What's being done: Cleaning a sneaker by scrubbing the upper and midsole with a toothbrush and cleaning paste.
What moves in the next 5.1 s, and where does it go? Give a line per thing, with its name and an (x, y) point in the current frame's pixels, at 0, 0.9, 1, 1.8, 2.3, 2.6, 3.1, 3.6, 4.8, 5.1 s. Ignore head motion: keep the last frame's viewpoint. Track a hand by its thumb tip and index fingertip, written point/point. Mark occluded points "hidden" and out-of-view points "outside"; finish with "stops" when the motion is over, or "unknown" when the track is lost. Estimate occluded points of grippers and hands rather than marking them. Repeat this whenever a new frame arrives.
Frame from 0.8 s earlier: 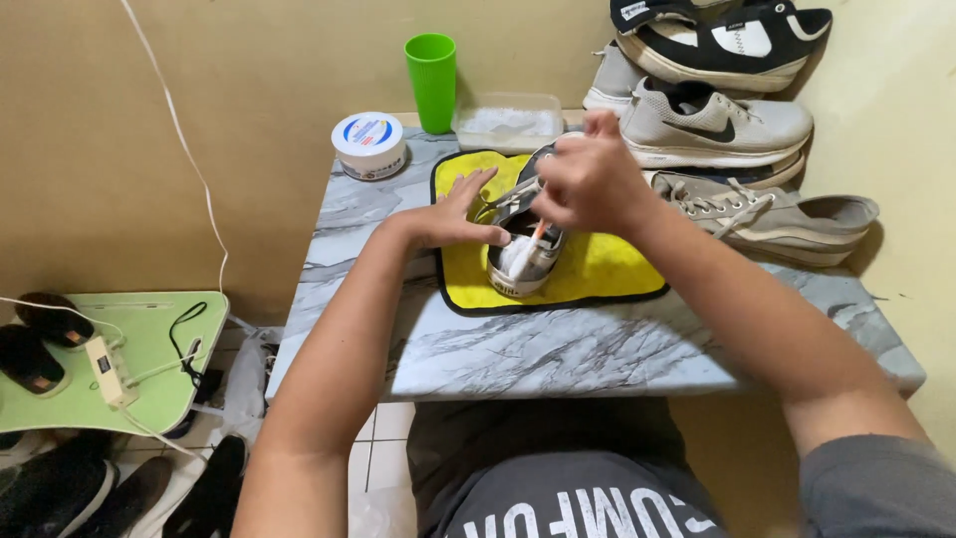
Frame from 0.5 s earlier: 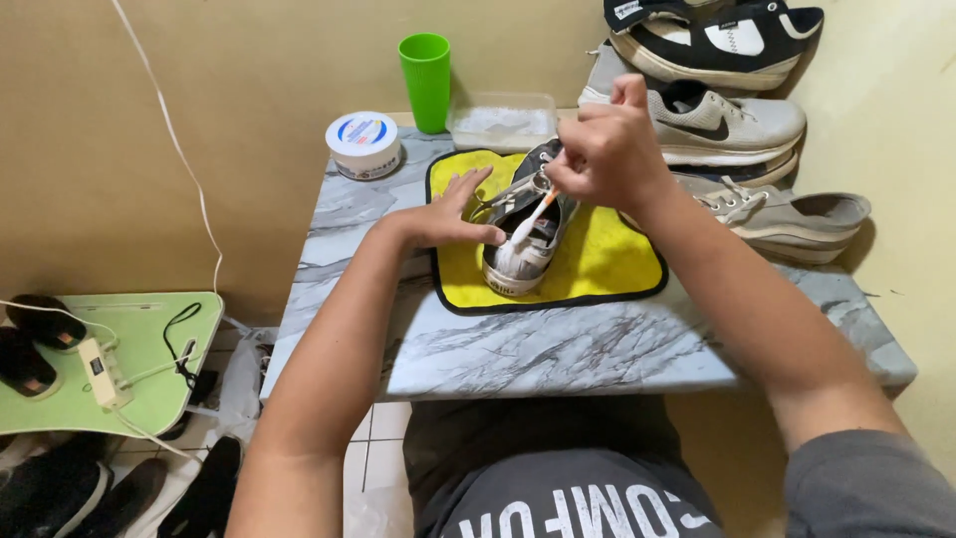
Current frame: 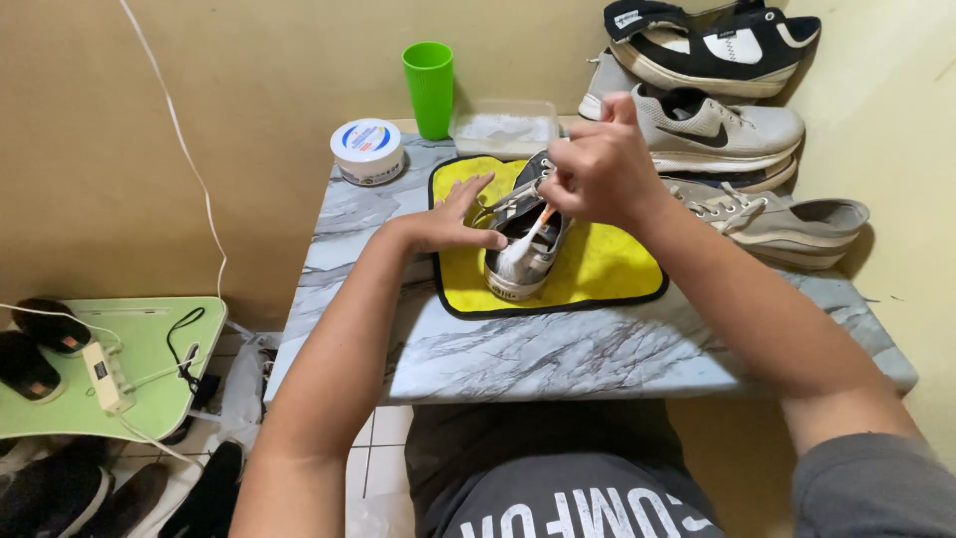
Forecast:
orange and white toothbrush: (538, 226) (535, 252) (538, 230) (531, 241) (521, 255) (518, 257) (521, 250) (532, 248) (530, 250) (536, 233)
right hand: (551, 175)/(571, 174) (546, 204)/(562, 208) (558, 184)/(575, 186) (545, 193)/(560, 193) (533, 204)/(548, 208) (524, 210)/(539, 209) (526, 202)/(543, 202) (544, 198)/(559, 202) (543, 204)/(559, 207) (553, 188)/(569, 189)

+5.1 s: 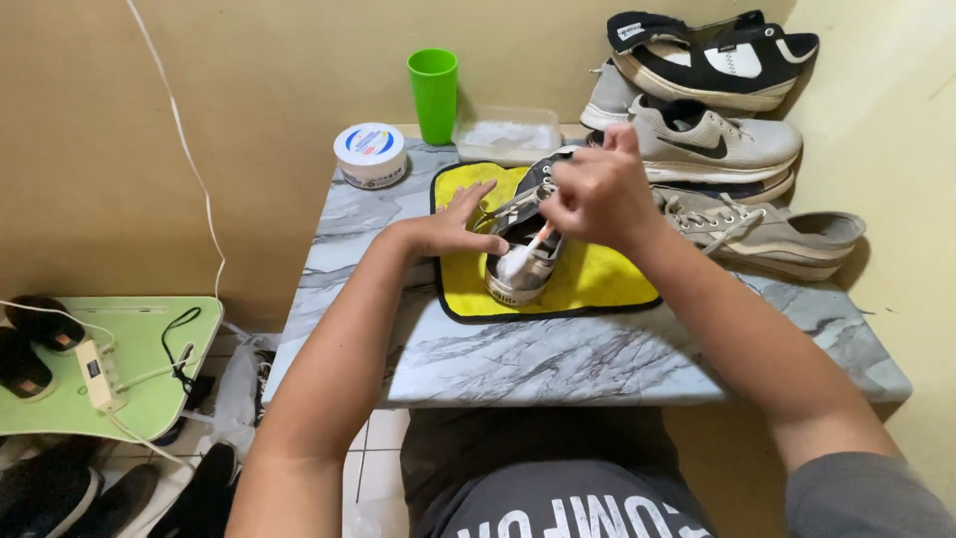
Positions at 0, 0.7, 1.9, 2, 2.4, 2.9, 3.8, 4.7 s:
orange and white toothbrush: (538, 239) (538, 237) (536, 235) (532, 248) (538, 228) (535, 230) (523, 260) (529, 240)
right hand: (555, 196)/(571, 197) (556, 193)/(572, 193) (552, 190)/(571, 188) (543, 206)/(563, 203) (548, 182)/(568, 180) (545, 182)/(566, 182) (529, 214)/(548, 216) (539, 189)/(554, 195)

